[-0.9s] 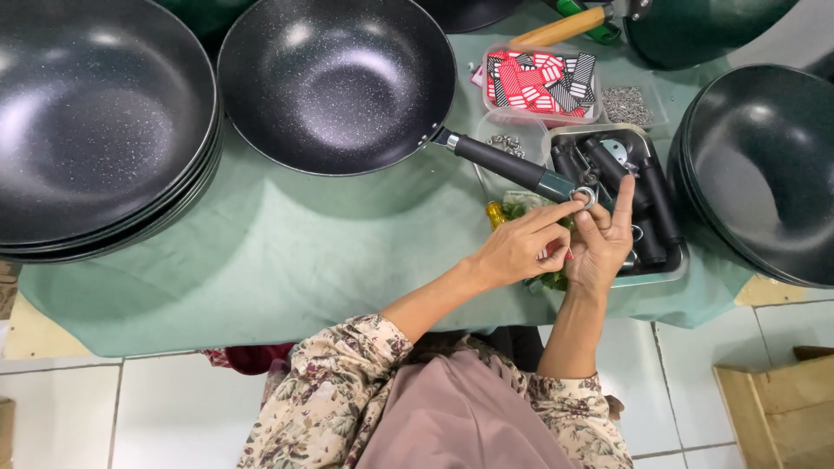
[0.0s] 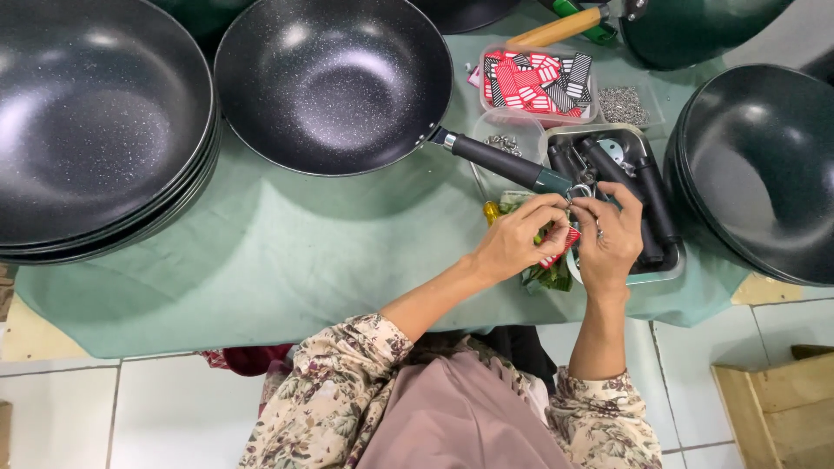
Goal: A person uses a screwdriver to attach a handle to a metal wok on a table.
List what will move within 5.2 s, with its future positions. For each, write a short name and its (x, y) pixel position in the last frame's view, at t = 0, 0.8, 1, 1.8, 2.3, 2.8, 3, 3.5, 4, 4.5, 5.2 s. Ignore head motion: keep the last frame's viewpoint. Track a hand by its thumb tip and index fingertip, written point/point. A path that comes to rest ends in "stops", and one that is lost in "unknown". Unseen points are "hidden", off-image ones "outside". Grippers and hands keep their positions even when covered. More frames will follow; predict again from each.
small red patterned tag: (559, 248) (574, 218) (572, 219) (563, 225) (558, 228) (555, 232) (559, 226) (568, 214) hidden hidden hidden
left hand: (562, 228)/(562, 224) (567, 204)/(568, 200) (569, 207)/(585, 184) (567, 203)/(570, 157) (562, 200)/(570, 158) stops

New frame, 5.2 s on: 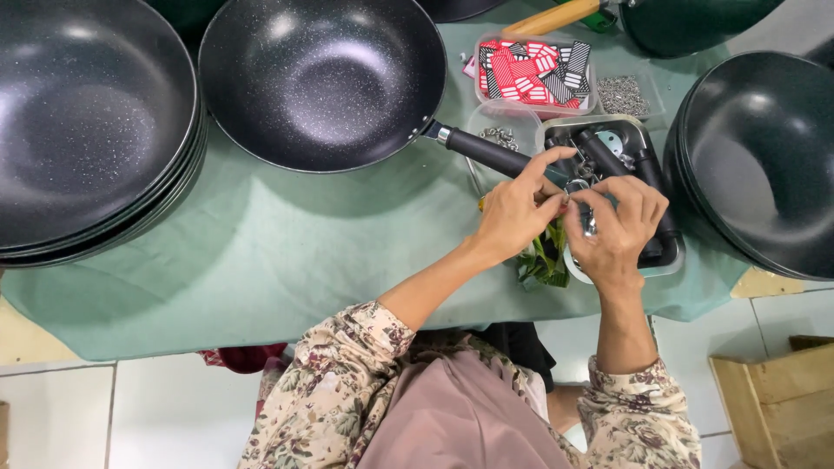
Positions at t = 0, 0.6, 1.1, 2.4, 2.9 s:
crumpled green wrapper: (543, 254) (543, 254) (543, 254) (518, 219) (525, 256)
left hand: (556, 199)/(569, 150) (562, 205)/(572, 153) (562, 198)/(586, 165) (489, 220)/(493, 205) (486, 226)/(488, 209)
right hand: (573, 194)/(577, 195) (571, 197)/(573, 196) (574, 196)/(575, 196) (521, 249)/(515, 230) (547, 267)/(548, 257)

